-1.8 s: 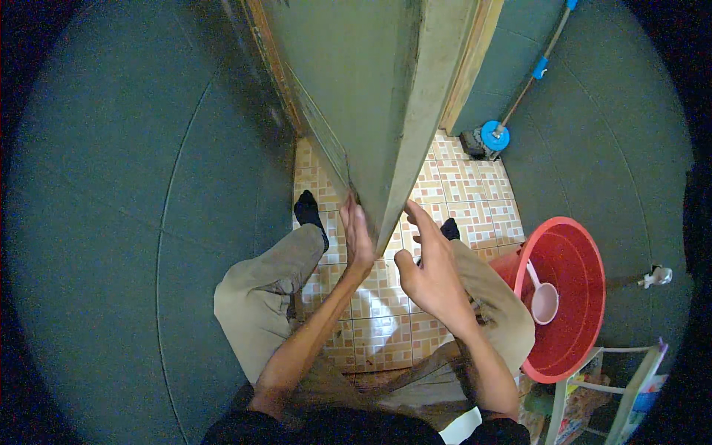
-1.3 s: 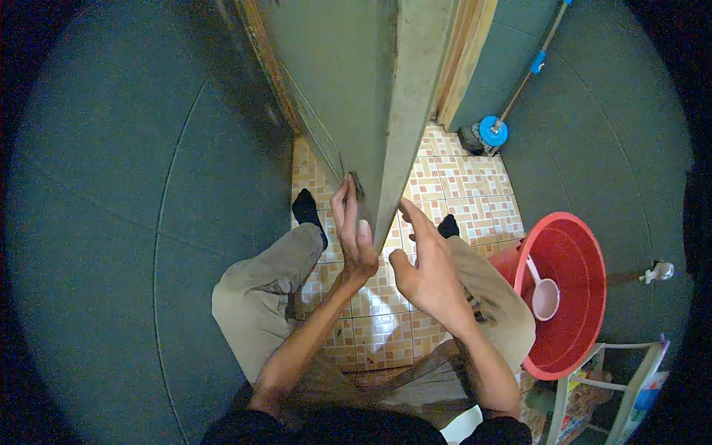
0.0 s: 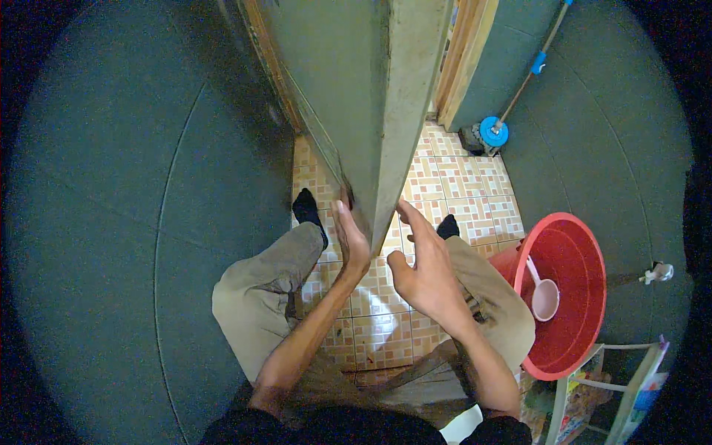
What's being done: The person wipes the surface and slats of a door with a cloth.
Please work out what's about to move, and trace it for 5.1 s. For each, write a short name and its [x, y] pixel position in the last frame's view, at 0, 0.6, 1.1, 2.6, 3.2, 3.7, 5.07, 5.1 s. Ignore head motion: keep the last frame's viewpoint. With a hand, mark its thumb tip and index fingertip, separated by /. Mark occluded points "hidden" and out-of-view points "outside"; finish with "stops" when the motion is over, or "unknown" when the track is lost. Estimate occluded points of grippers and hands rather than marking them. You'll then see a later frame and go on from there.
small dark cleaning cloth: [348, 198] [350, 212] [350, 188] [355, 182] [352, 205] [348, 214] [348, 189] [346, 191]
left hand: [342, 204]/[349, 188] [340, 212]/[349, 200] [355, 220]/[345, 183] [361, 212]/[346, 180] [343, 205]/[357, 197] [337, 209]/[353, 200] [351, 213]/[346, 184] [347, 211]/[346, 187]

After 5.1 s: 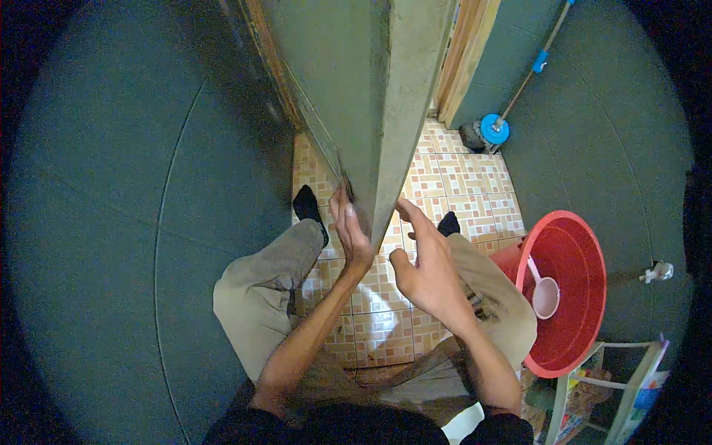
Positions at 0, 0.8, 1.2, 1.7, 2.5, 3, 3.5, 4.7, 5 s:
small dark cleaning cloth: [347, 188] [357, 198] [357, 187] [351, 205] [361, 212] [362, 192] [365, 189] [353, 210] [355, 195]
left hand: [348, 207]/[347, 184] [360, 219]/[355, 197] [356, 208]/[356, 186] [349, 210]/[356, 197] [357, 212]/[364, 201] [362, 223]/[354, 188] [364, 216]/[357, 183] [348, 210]/[356, 202] [361, 210]/[353, 190]

